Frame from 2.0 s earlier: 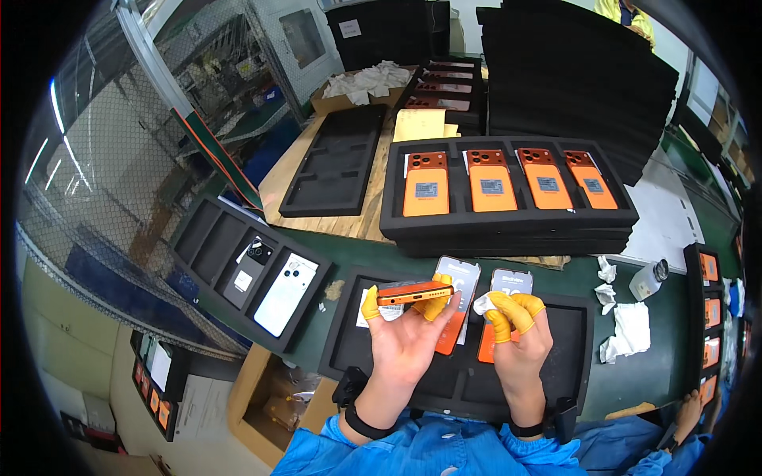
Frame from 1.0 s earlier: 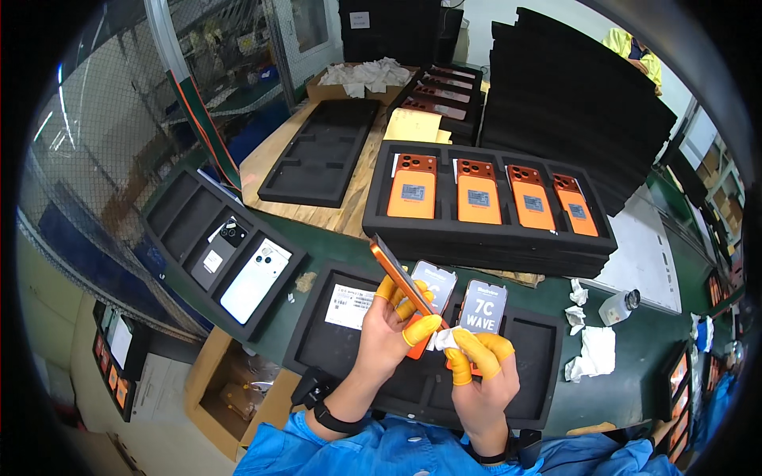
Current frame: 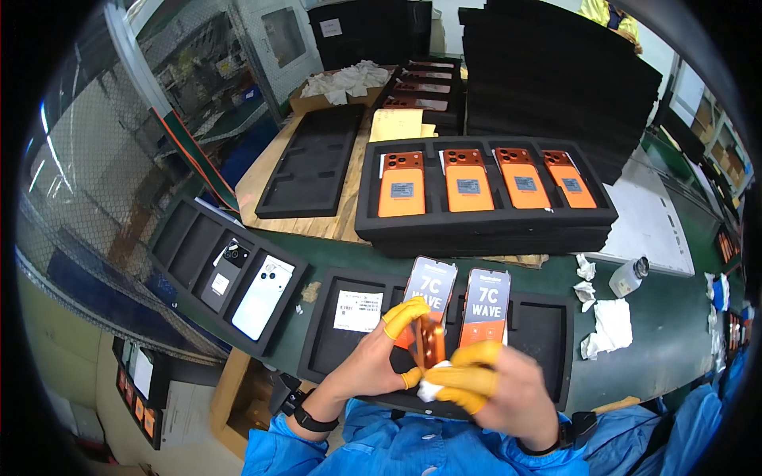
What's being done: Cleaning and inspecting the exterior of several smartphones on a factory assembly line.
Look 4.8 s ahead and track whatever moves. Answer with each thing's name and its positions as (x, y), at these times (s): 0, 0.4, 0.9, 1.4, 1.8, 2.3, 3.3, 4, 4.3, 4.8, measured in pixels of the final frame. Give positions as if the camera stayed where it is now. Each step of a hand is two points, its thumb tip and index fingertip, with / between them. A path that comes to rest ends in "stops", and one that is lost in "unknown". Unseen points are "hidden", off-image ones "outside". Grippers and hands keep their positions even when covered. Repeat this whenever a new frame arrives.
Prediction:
orange smartphone: (430, 343) (376, 340) (347, 304) (355, 293) (355, 294) (344, 306) stops
crumpled white wipe: (429, 388) (532, 297) (576, 292) stops
black foam tray: (438, 343) (438, 343) (438, 343) (438, 343) (435, 349) (431, 352) (432, 364) stops
left hand: (423, 372)/(423, 305) (385, 387)/(374, 311) (360, 325)/(326, 285) (329, 285)/(343, 281) (335, 297)/(329, 293) (301, 327)/(292, 303) (307, 238)/(309, 222) (342, 196)/(350, 195) (356, 197)/(356, 196) (351, 184)/(363, 189)
right hand: (450, 394)/(444, 372) (544, 299)/(553, 282) (587, 295)/(598, 270) (584, 361)/(598, 342) (569, 360)/(581, 346) (554, 373)/(571, 355) (566, 334)/(579, 312) (561, 331)/(571, 311) (540, 306)/(547, 283) (527, 303)/(536, 277)

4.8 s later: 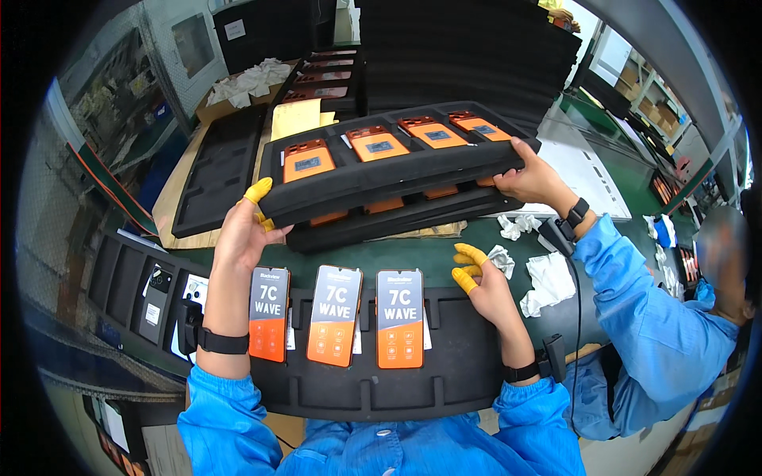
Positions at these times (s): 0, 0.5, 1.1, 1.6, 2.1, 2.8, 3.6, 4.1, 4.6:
crumpled white wipe: (501, 261) (501, 261) (501, 261) (501, 261) (501, 261) (501, 261) (525, 282) (505, 332) (473, 347)
black foam tray with four orange phones: (399, 152) (422, 154) (605, 154) (627, 241) stops
left hand: (254, 184)/(269, 187) (319, 195)/(302, 183) (260, 275)/(259, 229) (235, 364)/(225, 343) (303, 366)/(302, 351) (340, 361)/(343, 353) (410, 349)/(413, 341) (473, 356)/(464, 302) (458, 381)/(471, 361)
right hand: (457, 274)/(461, 247) (484, 174)/(437, 158) (627, 168)/(607, 142) (606, 237)/(605, 218) (501, 339)/(514, 326) (528, 299)/(540, 284) (533, 289)/(535, 276) (514, 335)/(512, 328) (481, 364)/(465, 347)

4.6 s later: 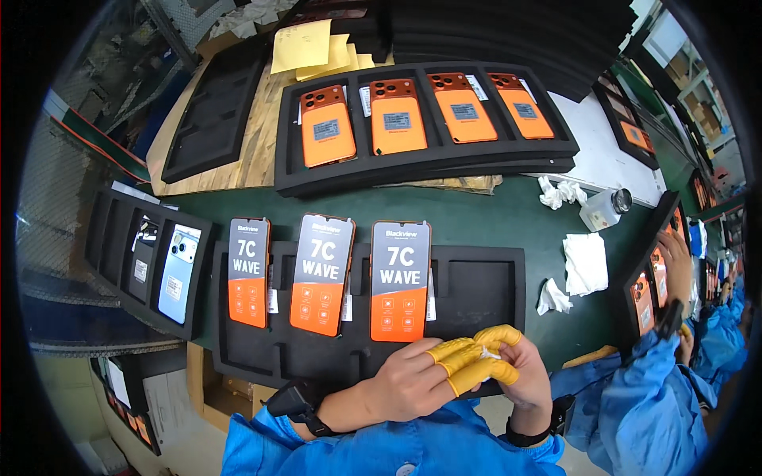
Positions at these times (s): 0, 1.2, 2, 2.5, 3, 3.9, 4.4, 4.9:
crumpled white wipe: (488, 353) (430, 206) (621, 203) (413, 260) (442, 198) (414, 220) (375, 210) (437, 196)
left hand: (462, 381)/(482, 362) (341, 234)/(314, 192) (389, 352)/(406, 317) (402, 357)/(408, 335) stops
right hand: (493, 364)/(479, 336) (441, 213)/(440, 197) (628, 211)/(630, 201) (464, 275)/(452, 248) (461, 219)/(456, 197) (434, 245)/(425, 227) (411, 237)/(396, 218) (458, 202)/(460, 193)

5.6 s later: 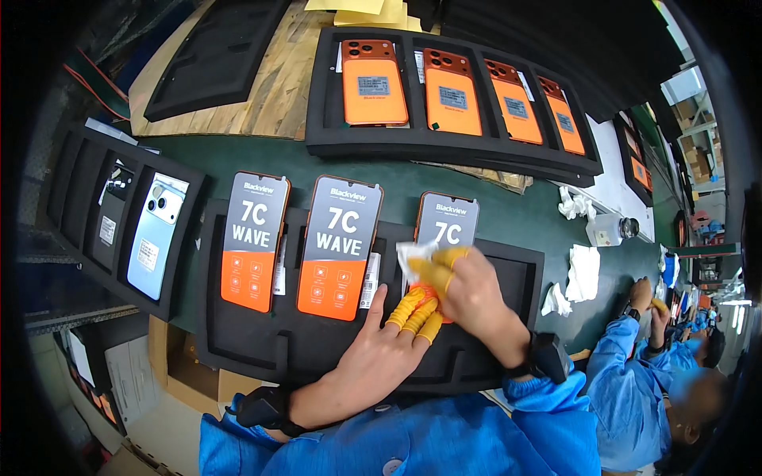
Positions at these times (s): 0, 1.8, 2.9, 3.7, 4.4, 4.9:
crumpled white wipe: (416, 259) (477, 308) (346, 195) (335, 191) (344, 312) (364, 264)
left hand: (413, 347)/(424, 322) (386, 328)/(413, 295) (338, 350)/(346, 326) (337, 350)/(346, 327) (307, 310)/(321, 283) (326, 322)/(324, 288)
right hand: (438, 277)/(426, 255) (488, 318)/(485, 303) (366, 228)/(352, 207) (359, 223)/(342, 204) (367, 332)/(349, 320) (393, 266)/(379, 255)

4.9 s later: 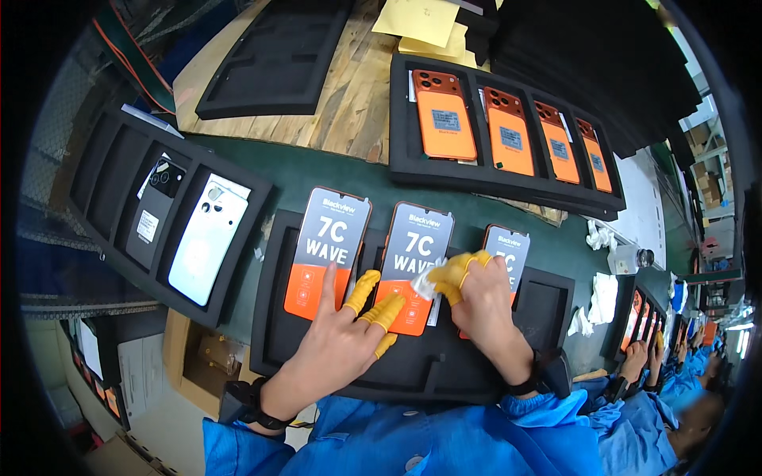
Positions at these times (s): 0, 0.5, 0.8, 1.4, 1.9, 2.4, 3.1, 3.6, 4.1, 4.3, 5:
crumpled white wipe: (425, 283) (412, 250) (430, 188) (377, 203) (331, 215) (339, 213) (321, 309) (369, 310) (339, 284) (324, 311) (514, 325)
left hand: (388, 335)/(390, 304) (391, 336)/(394, 302) (377, 347)/(380, 307) (342, 354)/(336, 324) (333, 354)/(334, 333) (336, 350)/(336, 323) (279, 309)/(297, 282) (276, 312)/(298, 284) (274, 315)/(300, 278) (280, 314)/(294, 288) (335, 309)/(381, 271)
right hand: (450, 286)/(442, 276) (438, 265)/(434, 250) (437, 208)/(438, 185) (374, 215)/(360, 192) (342, 252)/(336, 243) (353, 239)/(345, 232) (333, 319)/(320, 315) (383, 317)/(360, 310) (360, 300)/(347, 290) (347, 328)/(334, 317) (540, 331)/(527, 313)

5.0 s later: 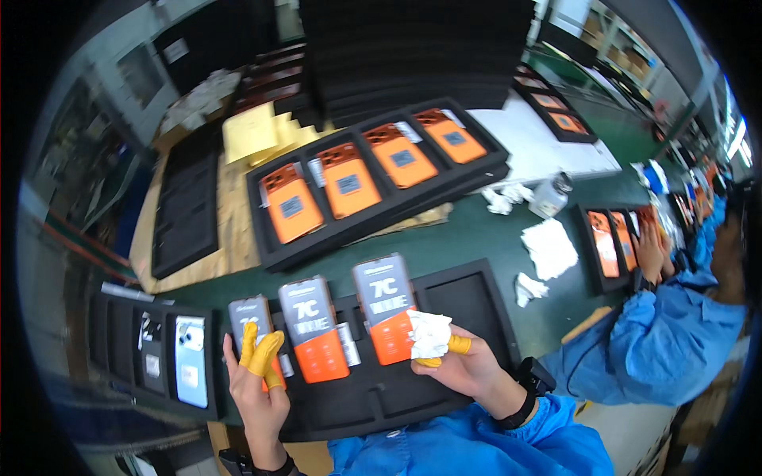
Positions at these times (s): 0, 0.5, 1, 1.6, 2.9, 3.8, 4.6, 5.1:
orange smartphone: (255, 339) (255, 339) (255, 339) (255, 339) (259, 340) (259, 352) (288, 343) (288, 343)
orange smartphone: (313, 330) (313, 330) (304, 327) (303, 334) (354, 331) stops
crumpled white wipe: (429, 334) (503, 213) stops
black foam tray: (369, 355) (369, 355) (369, 355) (369, 355) (369, 355) (369, 355) (387, 359) (390, 354)
left hand: (263, 380)/(274, 344) (363, 349)/(358, 317) (340, 343)/(302, 311) (301, 352)/(274, 314) (285, 368)/(251, 336) (244, 358)/(235, 353) (250, 372)/(236, 357) (401, 405)/(406, 392)
right hand: (443, 331)/(420, 321) (523, 240)/(538, 216) (378, 357)/(375, 315) (405, 350)/(408, 299) (514, 303)/(509, 291) (525, 300)/(520, 285) (510, 311)/(517, 289) (447, 354)/(446, 349)

